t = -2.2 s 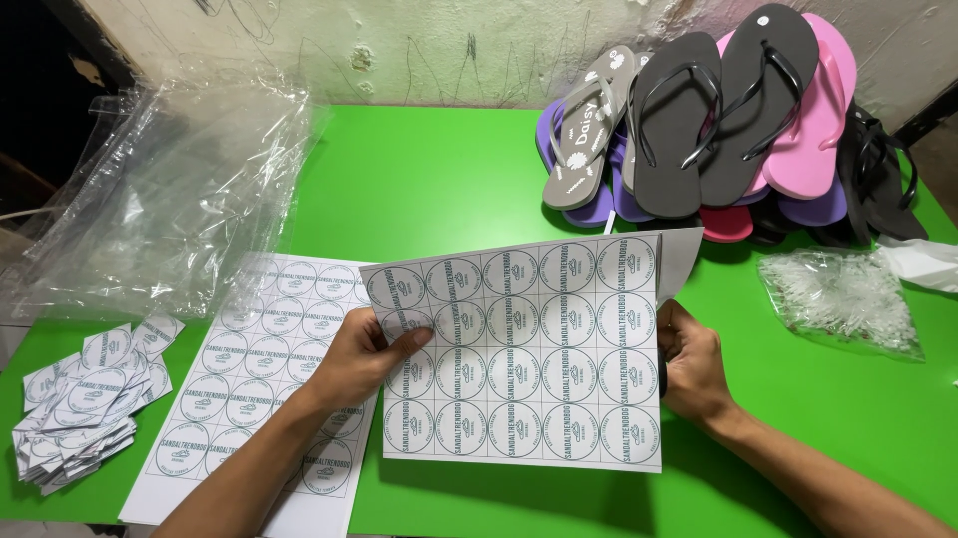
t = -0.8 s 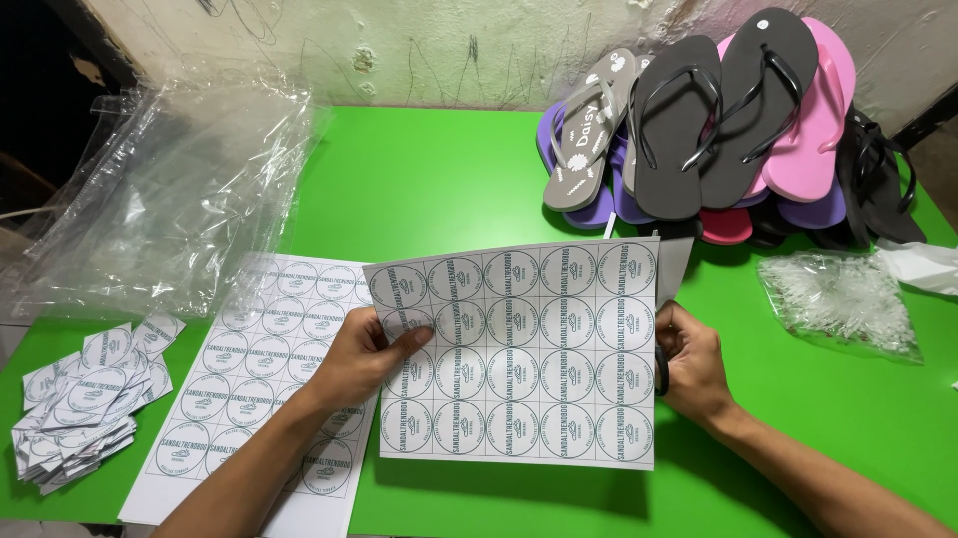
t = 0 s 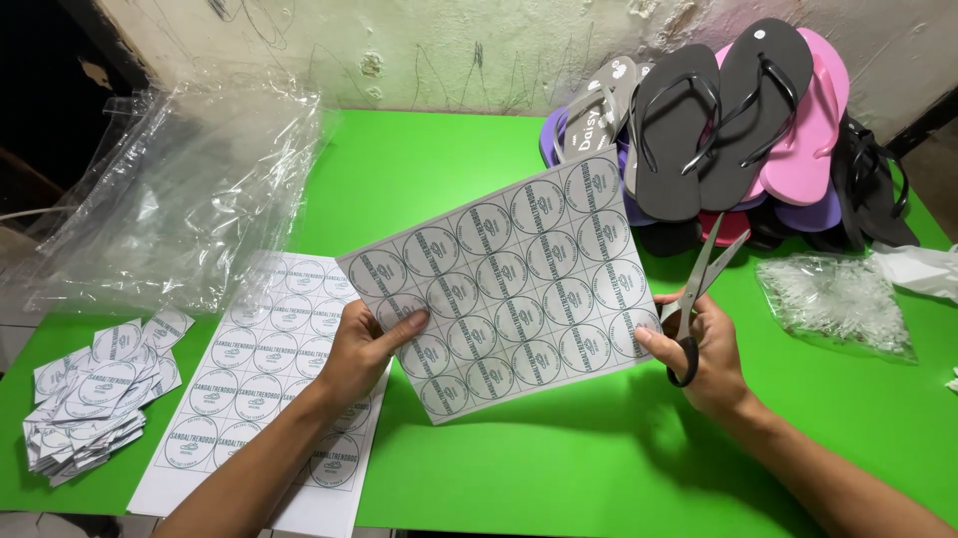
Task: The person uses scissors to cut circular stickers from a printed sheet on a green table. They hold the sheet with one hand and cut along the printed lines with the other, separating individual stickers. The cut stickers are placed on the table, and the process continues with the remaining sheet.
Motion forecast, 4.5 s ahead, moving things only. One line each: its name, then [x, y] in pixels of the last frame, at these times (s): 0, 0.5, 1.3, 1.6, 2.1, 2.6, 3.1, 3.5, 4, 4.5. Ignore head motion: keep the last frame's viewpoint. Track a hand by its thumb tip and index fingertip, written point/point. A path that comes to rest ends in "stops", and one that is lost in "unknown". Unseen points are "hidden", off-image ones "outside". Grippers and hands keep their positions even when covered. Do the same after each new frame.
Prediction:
printed sticker sheet: [506, 287] [537, 382] [366, 204] [381, 218] [449, 246] [464, 291] [418, 220] [439, 229] [459, 235] [513, 185]
black-handled scissors: [689, 303] [720, 320] [592, 283] [609, 317] [746, 359] [624, 331] [614, 367] [608, 381] [617, 372] [644, 357]
wide white paper strip: hidden hidden [581, 267] [615, 302] [747, 373] stops
thin white paper strip: [610, 230] [610, 230] [583, 282] [624, 321] [747, 379] [750, 370] stops
left hand: [403, 332]/[409, 338] [366, 292]/[487, 330] [335, 276]/[297, 293] [345, 280]/[307, 306] [402, 288]/[374, 324] [414, 310]/[424, 294] [388, 285]/[354, 335] [399, 294]/[372, 321] [432, 308]/[419, 281] [464, 258]/[456, 228]
right hand: [643, 337]/[659, 307] [675, 366]/[682, 320] [596, 310]/[597, 266] [632, 346]/[617, 300] [712, 388]/[738, 334] [597, 369]/[612, 327] [597, 405]/[618, 388] [589, 417]/[614, 394] [593, 403]/[620, 387] [618, 381]/[628, 365]

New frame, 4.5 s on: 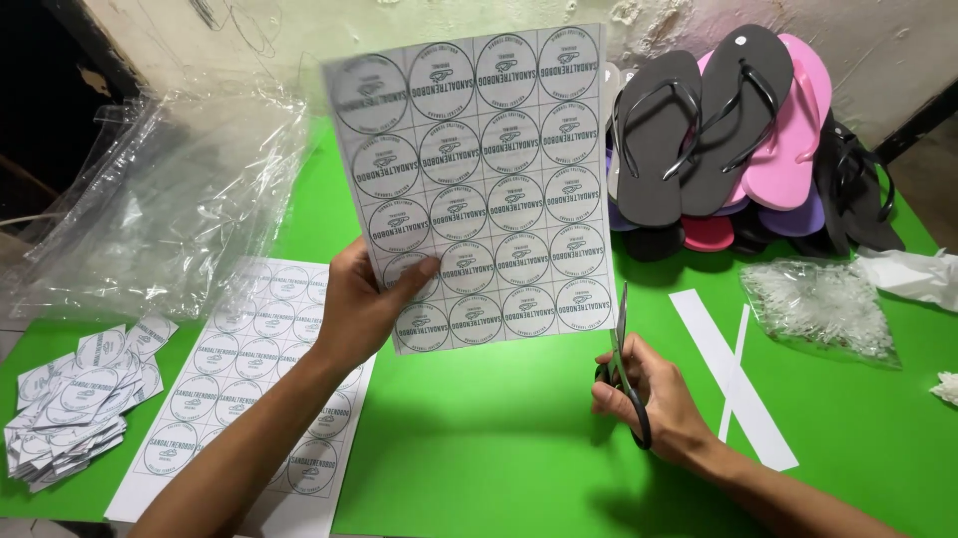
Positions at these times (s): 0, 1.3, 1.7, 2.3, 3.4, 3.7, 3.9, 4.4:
printed sticker sheet: [482, 194] [455, 208] [446, 204] [454, 207] [462, 217] stops
black-handled scissors: [620, 365] [606, 370] stops
left hand: [433, 267]/[427, 237] [414, 275]/[413, 258] [409, 275]/[408, 267] [409, 274]/[409, 268] [415, 278]/[414, 267] stops
right hand: [593, 389]/[606, 373] [581, 393]/[596, 379] [576, 399]/[590, 385] [578, 400]/[585, 383] [575, 399]/[590, 387] stops

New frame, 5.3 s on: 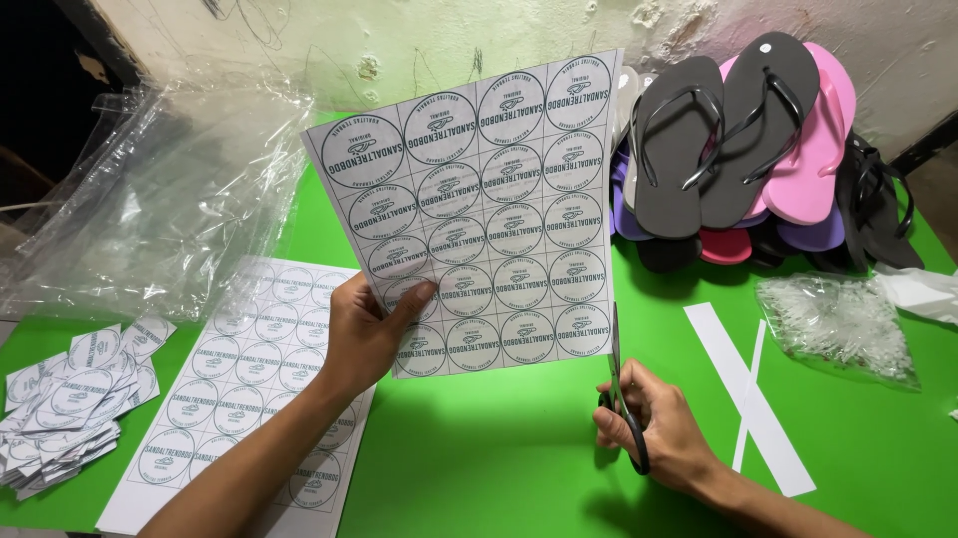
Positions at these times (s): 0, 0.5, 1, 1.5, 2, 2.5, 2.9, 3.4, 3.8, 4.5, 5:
printed sticker sheet: [481, 224] [481, 224] [480, 223] [480, 224] [480, 224] [480, 224] [481, 224] [481, 223] [481, 224] [482, 223] [495, 240]

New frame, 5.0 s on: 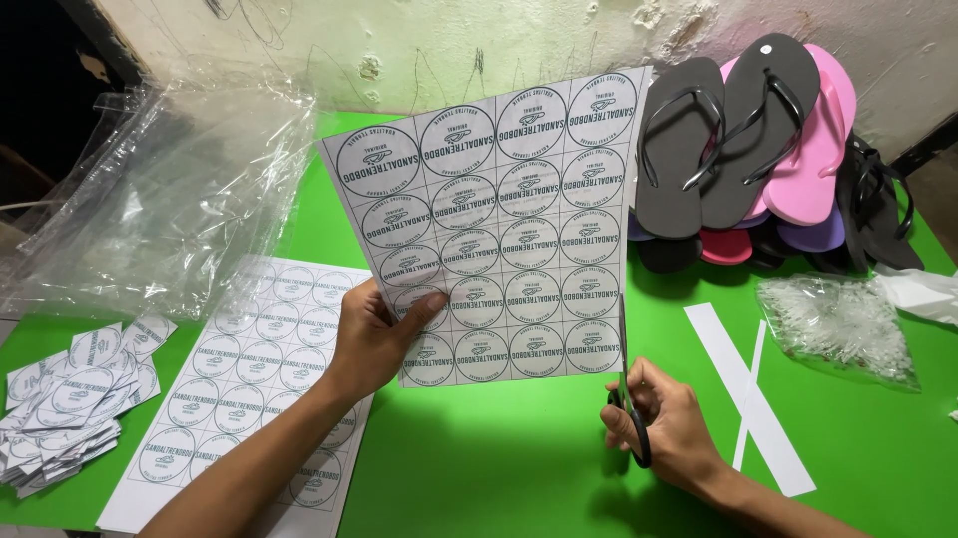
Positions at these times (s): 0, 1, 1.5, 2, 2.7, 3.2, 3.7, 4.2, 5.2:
printed sticker sheet: [497, 239] [498, 240] [498, 241] [497, 242] [509, 252] [509, 255] [510, 256] [511, 257] [523, 271]
left hand: [441, 299]/[443, 281] [441, 302]/[442, 273] [440, 301]/[443, 275] [441, 302]/[444, 277] [448, 306]/[454, 289] [450, 310]/[454, 296] [451, 313]/[455, 290] [451, 312]/[459, 296] [458, 318]/[463, 315]

